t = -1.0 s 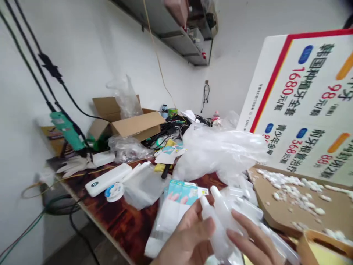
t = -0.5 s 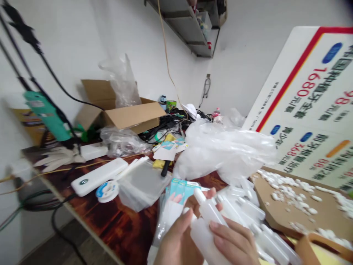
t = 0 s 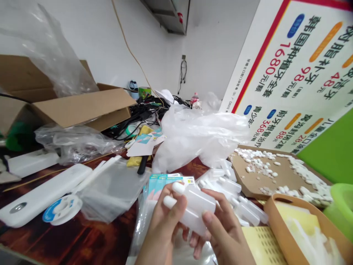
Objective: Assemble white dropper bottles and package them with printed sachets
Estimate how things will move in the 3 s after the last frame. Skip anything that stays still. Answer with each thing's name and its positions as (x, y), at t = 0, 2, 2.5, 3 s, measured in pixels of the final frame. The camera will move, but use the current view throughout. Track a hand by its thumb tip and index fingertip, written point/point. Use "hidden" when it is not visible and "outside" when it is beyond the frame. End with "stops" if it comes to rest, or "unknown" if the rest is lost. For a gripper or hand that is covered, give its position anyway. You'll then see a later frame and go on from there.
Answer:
pair of capped white dropper bottles: (193, 208) hidden hidden (254, 234)
clear sachet with teal printed card: (163, 185) (156, 194) (212, 190) (223, 197)
left hand: (189, 194)/(187, 194) (147, 201)/(133, 184) (211, 197)/(190, 173) (234, 209)/(200, 190)

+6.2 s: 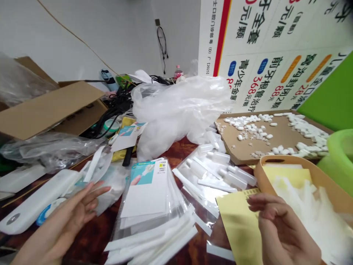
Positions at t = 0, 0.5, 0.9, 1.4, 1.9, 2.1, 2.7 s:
pair of capped white dropper bottles: hidden hidden hidden hidden hidden (206, 153) (200, 215)
right hand: (258, 211)/(261, 223) (242, 216)/(237, 225) (247, 225)/(242, 231) unknown

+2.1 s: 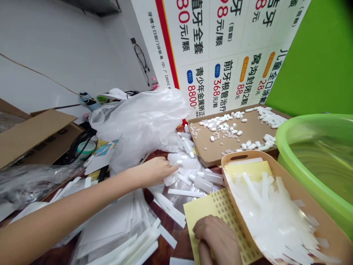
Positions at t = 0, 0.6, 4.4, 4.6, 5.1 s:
pair of capped white dropper bottles: (175, 162) (140, 234) (113, 197) hidden hidden
clear sachet with teal printed card: (108, 221) (108, 221) (114, 186) (104, 188) (86, 192)
left hand: (166, 176)/(171, 178) (131, 239)/(149, 201) unknown
right hand: (207, 236)/(200, 251) (135, 244)/(125, 235) (121, 225)/(111, 209) unknown

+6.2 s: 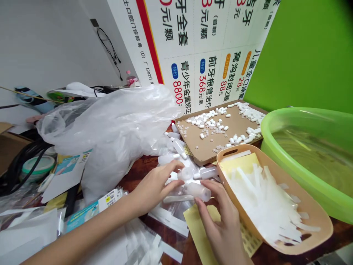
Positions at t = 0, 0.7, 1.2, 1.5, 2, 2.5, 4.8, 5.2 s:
capped white dropper bottle: (197, 191) (204, 201) (151, 219) (155, 228) (204, 235) (228, 228) (191, 197) (192, 198)
capped white dropper bottle: hidden (171, 161) (158, 214) (152, 217) hidden hidden hidden hidden
capped white dropper bottle: (185, 174) (170, 192) stops
uncapped translucent bottle: hidden hidden hidden hidden (190, 172) (197, 182) hidden hidden
left hand: (184, 181)/(186, 172) (170, 167)/(174, 159) (165, 219)/(159, 190) (157, 220)/(153, 191) (197, 171)/(195, 166) (193, 185)/(195, 178) unknown
right hand: (202, 199)/(202, 185) (206, 200)/(205, 191) (180, 233)/(178, 206) (180, 232)/(181, 208) (212, 234)/(213, 224) (223, 227)/(232, 219) (194, 216)/(190, 203) (192, 219)/(190, 204)

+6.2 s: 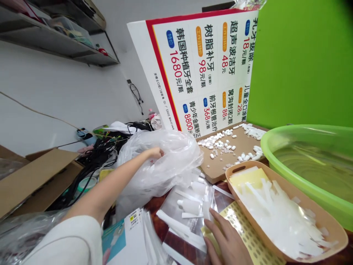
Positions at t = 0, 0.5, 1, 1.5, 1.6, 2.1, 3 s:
bunch of uncapped translucent bottles: hidden (151, 142) outside (200, 258) (202, 252) (230, 243) (224, 262)
left hand: (170, 156)/(169, 154) (147, 129)/(151, 125) outside (201, 253)/(186, 234) (204, 255)/(191, 240) (221, 245)/(220, 229) (193, 264)/(201, 247)
right hand: (209, 235)/(204, 223) (207, 237)/(194, 219) outside/(185, 229) (206, 252)/(197, 237) (209, 246)/(205, 230) (232, 248)/(232, 239) outside

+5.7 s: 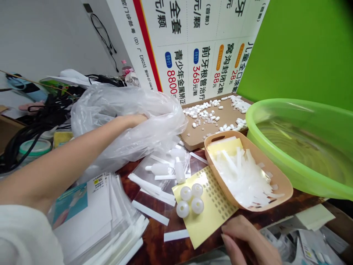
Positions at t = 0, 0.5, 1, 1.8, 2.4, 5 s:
large translucent plastic bag: (132, 127) (129, 126) (125, 125) stops
uncapped translucent bottle: hidden hidden (150, 198) (183, 254) (192, 225) (209, 208)
uncapped translucent bottle: hidden hidden (150, 165) (243, 259) (226, 233) (222, 212)

